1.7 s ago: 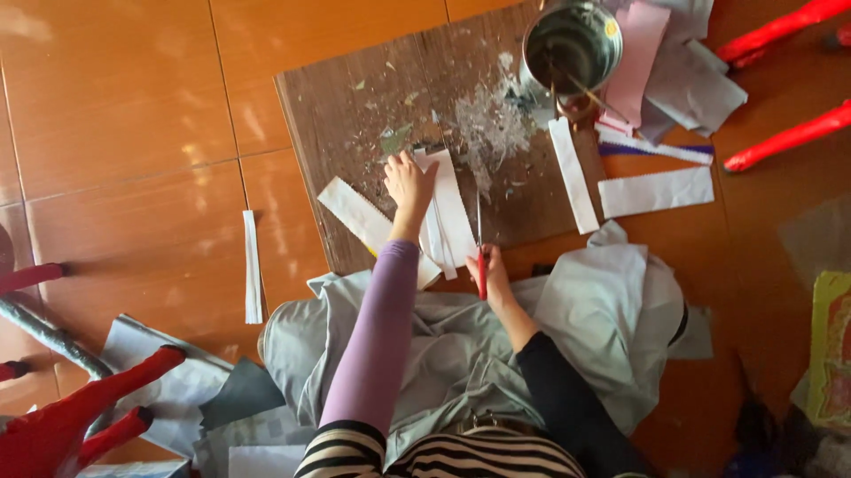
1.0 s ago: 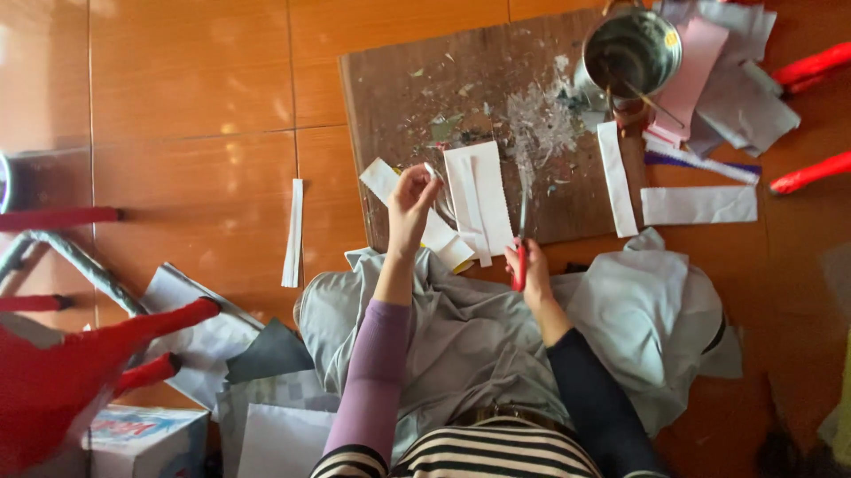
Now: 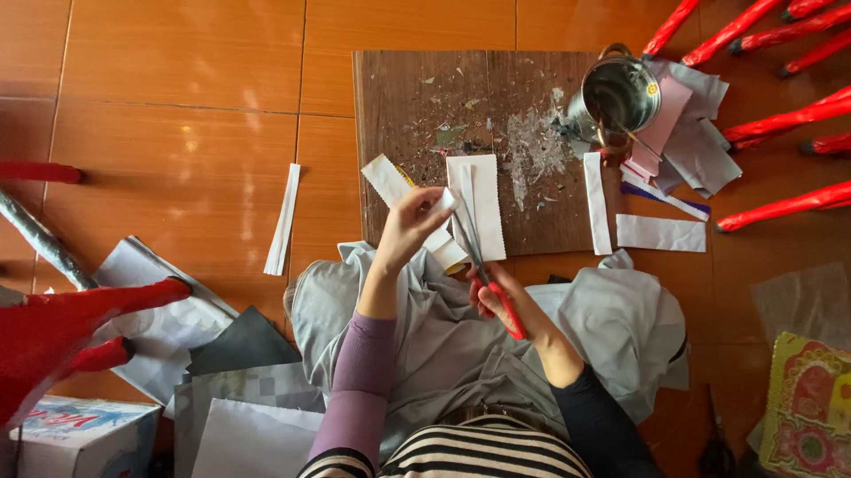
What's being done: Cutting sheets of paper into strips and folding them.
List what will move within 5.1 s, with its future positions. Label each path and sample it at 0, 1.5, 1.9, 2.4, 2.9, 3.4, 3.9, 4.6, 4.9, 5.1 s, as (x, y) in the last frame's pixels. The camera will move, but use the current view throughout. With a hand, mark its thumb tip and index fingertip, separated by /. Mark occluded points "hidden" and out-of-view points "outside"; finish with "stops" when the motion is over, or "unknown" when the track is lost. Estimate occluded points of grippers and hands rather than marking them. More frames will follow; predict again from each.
red-handled scissors: (483, 272) (486, 260) (511, 239) (562, 188) (464, 280) (448, 276) (445, 279) (435, 278) stops
narrow white paper strip: (448, 210) (470, 224) (475, 226) (498, 216) (381, 171) (399, 194) (396, 193) (372, 191) (387, 203) (387, 209)
left hand: (449, 211)/(448, 194) (470, 230)/(459, 239) (468, 224)/(469, 229) (469, 241)/(473, 236) (389, 187)/(401, 180) (393, 194)/(415, 191) (386, 191)/(408, 189) (368, 182)/(383, 186) (378, 190)/(395, 195) (372, 188)/(390, 193)
right hand: (486, 292)/(468, 278) (509, 267)/(468, 267) (494, 256)/(493, 245) (525, 202)/(539, 186) (465, 281)/(458, 280) (438, 291)/(442, 276) (433, 289)/(440, 288) (437, 291)/(433, 291) (433, 278)/(427, 275) (429, 284)/(424, 278)

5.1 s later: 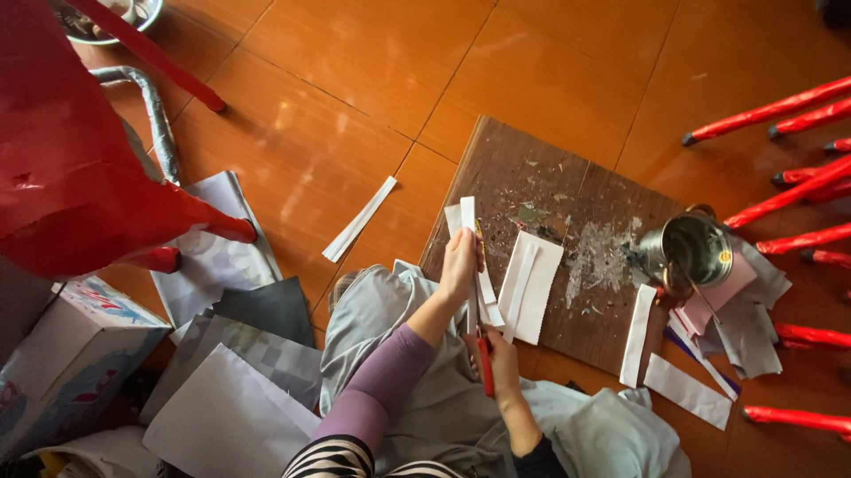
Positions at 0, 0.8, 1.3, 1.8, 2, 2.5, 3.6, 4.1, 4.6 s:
narrow white paper strip: (469, 252) (470, 270) (478, 279) (494, 274) (493, 274) (496, 266) (481, 283) (489, 290) (491, 287)
left hand: (467, 229)/(480, 241) (464, 226)/(472, 235) (476, 230)/(491, 242) (486, 237)/(488, 231) (436, 142)/(420, 101) outside (474, 245)/(475, 250) (490, 261)/(490, 267) (490, 263)/(490, 269)
right hand: (475, 335)/(471, 327) (476, 334)/(469, 335) (491, 323)/(474, 332) (481, 327)/(481, 336) (480, 327)/(477, 331) (481, 329)/(481, 330) (476, 337)/(477, 337) (477, 321)/(485, 316) (479, 324)/(479, 322)

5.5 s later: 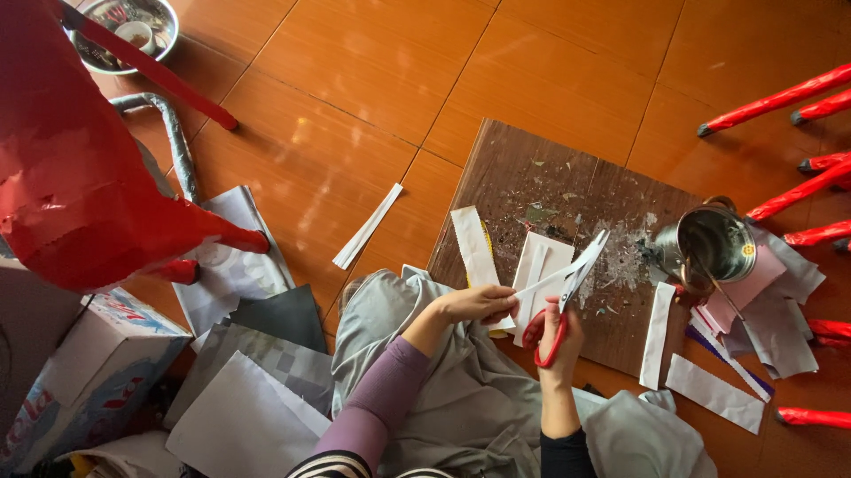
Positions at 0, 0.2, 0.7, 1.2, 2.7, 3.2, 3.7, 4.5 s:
red-handled scissors: (562, 303) (535, 312) (483, 339) (478, 332) (483, 339) (483, 334) (490, 338) (500, 335)
narrow white paper strip: (545, 281) (524, 233) (464, 236) (464, 244) (469, 276) (472, 292) (484, 300) (497, 321)
left hand: (516, 300)/(513, 318) (495, 259)/(499, 282) (456, 235)/(468, 246) (454, 242)/(469, 255) (457, 236)/(465, 250) (453, 234)/(471, 254) (469, 244)/(468, 248) (493, 261)/(492, 265)
right hand: (553, 305)/(545, 301) (529, 313)/(520, 304) (473, 350)/(477, 337) (465, 339)/(472, 332) (469, 345)/(482, 334) (477, 338)/(478, 328) (474, 340)/(483, 331) (483, 333)/(489, 322)

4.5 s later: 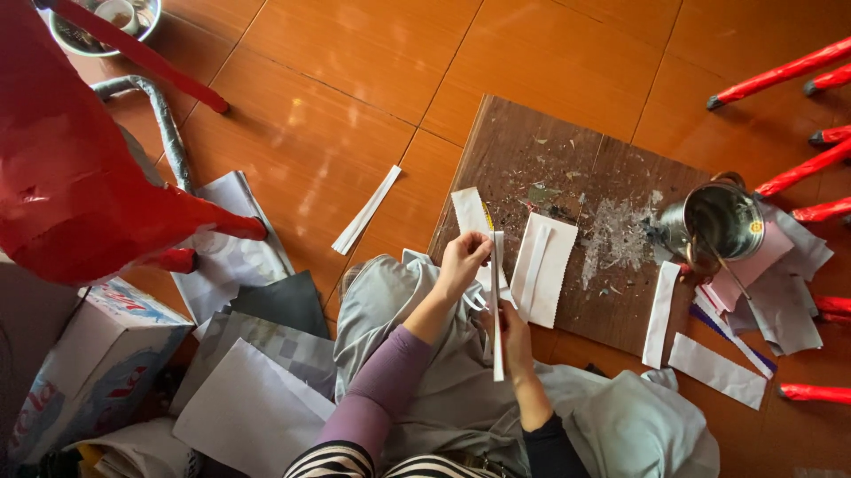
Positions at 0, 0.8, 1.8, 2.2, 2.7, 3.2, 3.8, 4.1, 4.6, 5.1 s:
red-handled scissors: (500, 316) (500, 312) (567, 286) (591, 279) (555, 292) (544, 298) (553, 298) (564, 305) (561, 305) (571, 307)
narrow white paper strip: (497, 303) (497, 303) (510, 303) (464, 169) (368, 182) stops
left hand: (492, 241)/(490, 246) (489, 242)/(490, 247) (529, 298)/(532, 297) (428, 211)/(439, 197) (393, 235)/(376, 230) (351, 223)/(354, 223) (368, 224)/(363, 204) (431, 82)/outside (509, 133)/(527, 109) (453, 401)/(465, 395)
right hand: (483, 314)/(488, 302) (484, 312)/(493, 299) (546, 295)/(558, 286) (575, 282)/(585, 276) (541, 300)/(544, 296) (528, 304)/(533, 301) (537, 307)/(556, 297) (538, 312)/(559, 302) (538, 316)/(554, 298) (533, 314)/(548, 302)

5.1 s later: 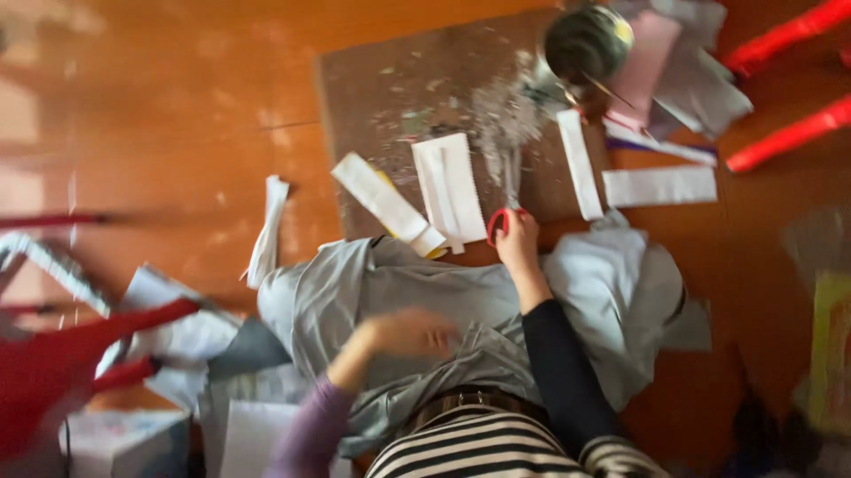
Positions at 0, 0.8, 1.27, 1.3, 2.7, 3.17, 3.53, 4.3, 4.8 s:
red-handled scissors: (512, 206) (541, 201) stops
yellow and red printed paper pack: hidden outside outside outside outside outside outside (756, 321) (756, 321)
left hand: (444, 356)/(457, 343) (461, 277)/(471, 263) (484, 272)/(493, 258) (482, 269)/(490, 256) (584, 322)/(598, 315) (584, 328)/(594, 317) (595, 331)/(602, 318) (557, 350)/(570, 339) (556, 347)/(569, 336)
right hand: (499, 229)/(505, 209) (454, 232)/(457, 228) (428, 235)/(434, 233) (428, 235)/(433, 231) (589, 330)/(605, 324) (738, 368)/(751, 368) (726, 376)/(738, 377) (843, 370)/outside outside

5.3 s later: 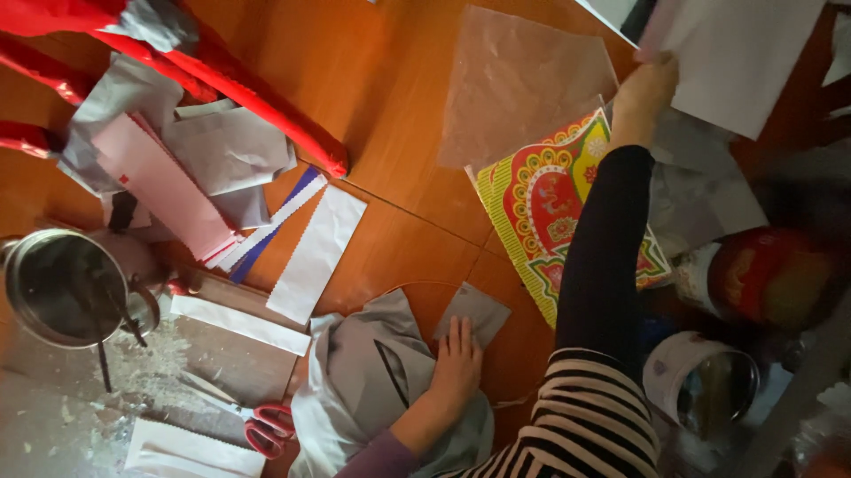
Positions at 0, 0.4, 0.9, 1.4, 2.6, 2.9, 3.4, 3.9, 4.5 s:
folded red and white paper sheets: (738, 56) (720, 35) hidden hidden outside outside outside outside outside
left hand: (475, 360)/(473, 337) (479, 355)/(478, 333) (272, 473)/(261, 475) outside outside/(248, 473) outside/(248, 476) outside outside/(247, 475) outside
right hand: (647, 51)/(649, 52) (754, 36)/(749, 26) unknown

